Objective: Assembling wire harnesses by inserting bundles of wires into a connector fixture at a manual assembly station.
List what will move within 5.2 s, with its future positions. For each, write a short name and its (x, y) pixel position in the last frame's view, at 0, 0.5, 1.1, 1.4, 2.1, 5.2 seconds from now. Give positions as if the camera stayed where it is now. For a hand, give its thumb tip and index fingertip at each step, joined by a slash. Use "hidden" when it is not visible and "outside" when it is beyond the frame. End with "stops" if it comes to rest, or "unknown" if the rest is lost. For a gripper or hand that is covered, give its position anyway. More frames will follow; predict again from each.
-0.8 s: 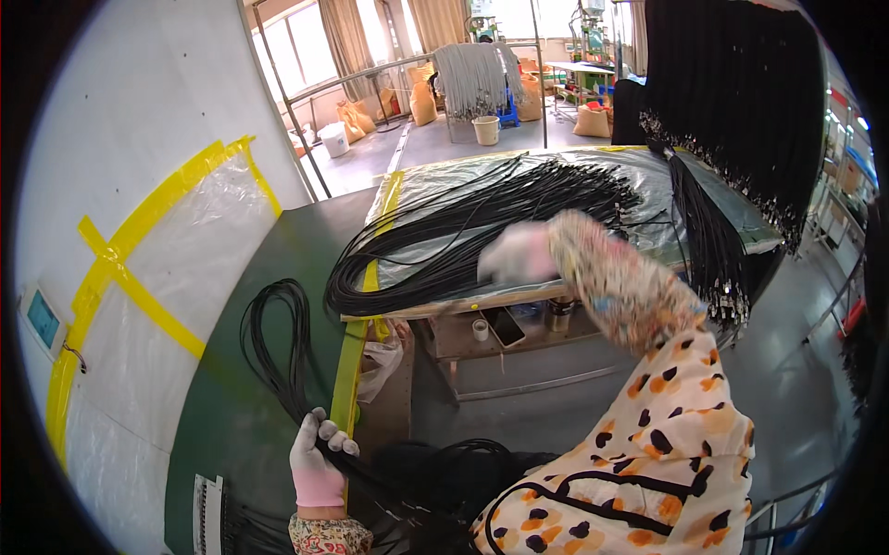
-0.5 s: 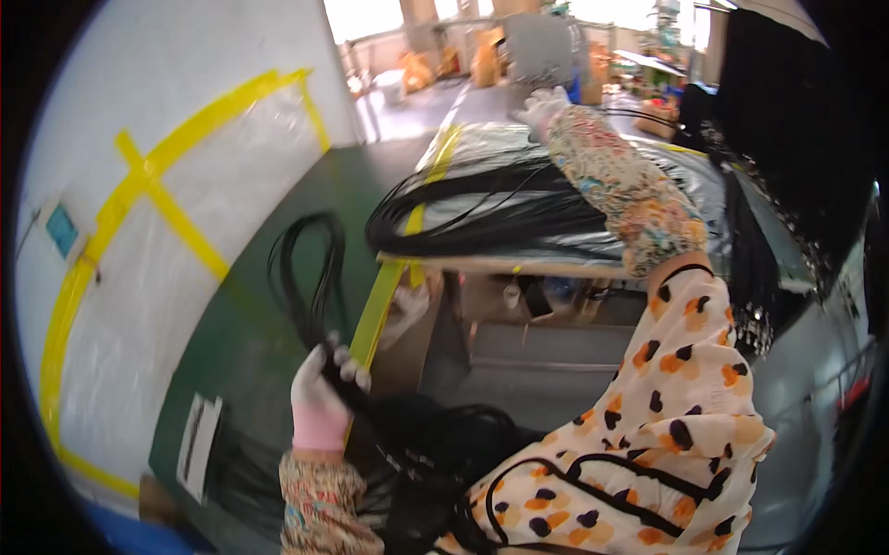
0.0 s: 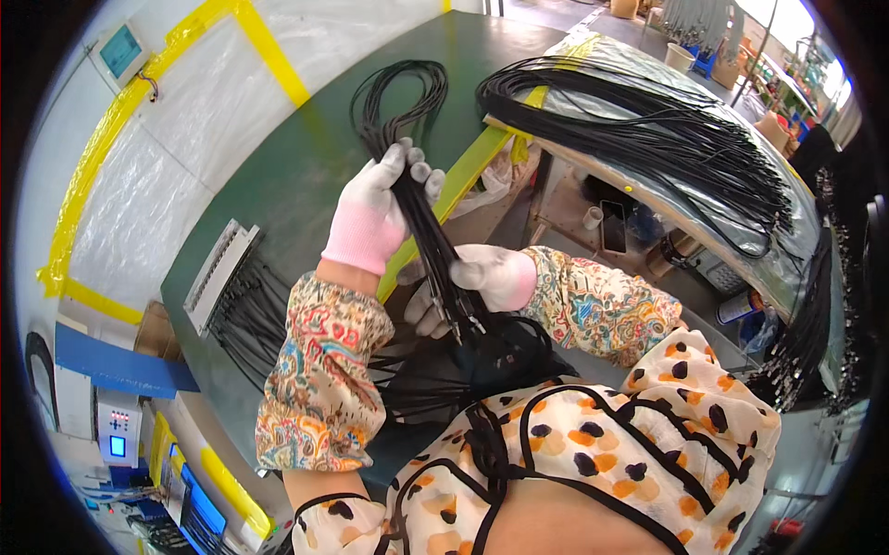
looped bundle of black cables with metal connectors: (399, 173) (479, 105) (443, 164) (450, 193) (461, 210) (417, 137)
left hand: (389, 144)/(410, 143) (415, 216)/(459, 235) (387, 289)/(406, 318) (382, 210)/(399, 222) (416, 170)/(434, 164) (320, 226)/(330, 213)
right hand: (453, 272)/(405, 276) (474, 97)/(471, 107) (428, 197)/(421, 202) (443, 263)/(435, 268) (506, 362)/(498, 364) (370, 196)/(345, 163)

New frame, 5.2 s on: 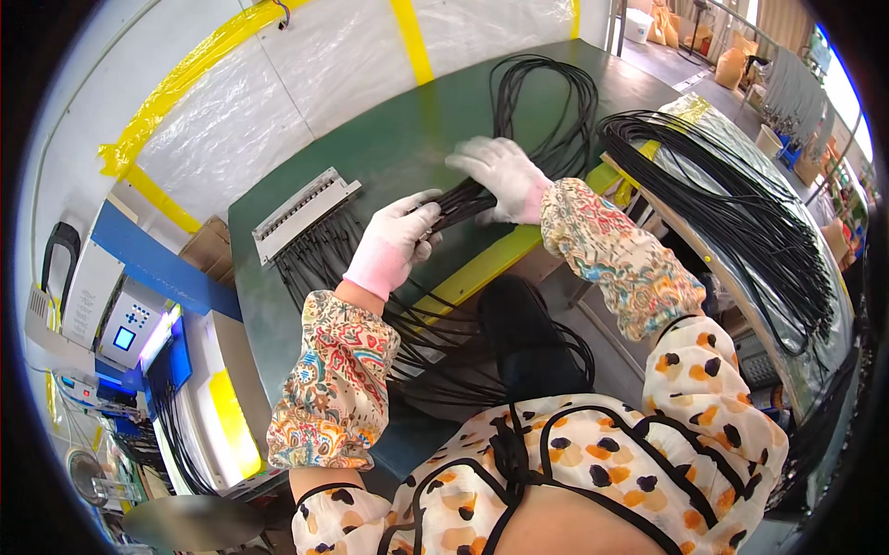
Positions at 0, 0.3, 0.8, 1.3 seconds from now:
looped bundle of black cables with metal connectors: (542, 155) (536, 141) (524, 135) (510, 147)
left hand: (432, 205)/(441, 197) (347, 169)/(367, 165) (379, 139)/(360, 128) (411, 124)/(414, 122)
right hand: (480, 194)/(468, 156) (471, 151)/(464, 150) (467, 154)/(457, 168) (457, 186)/(454, 186)

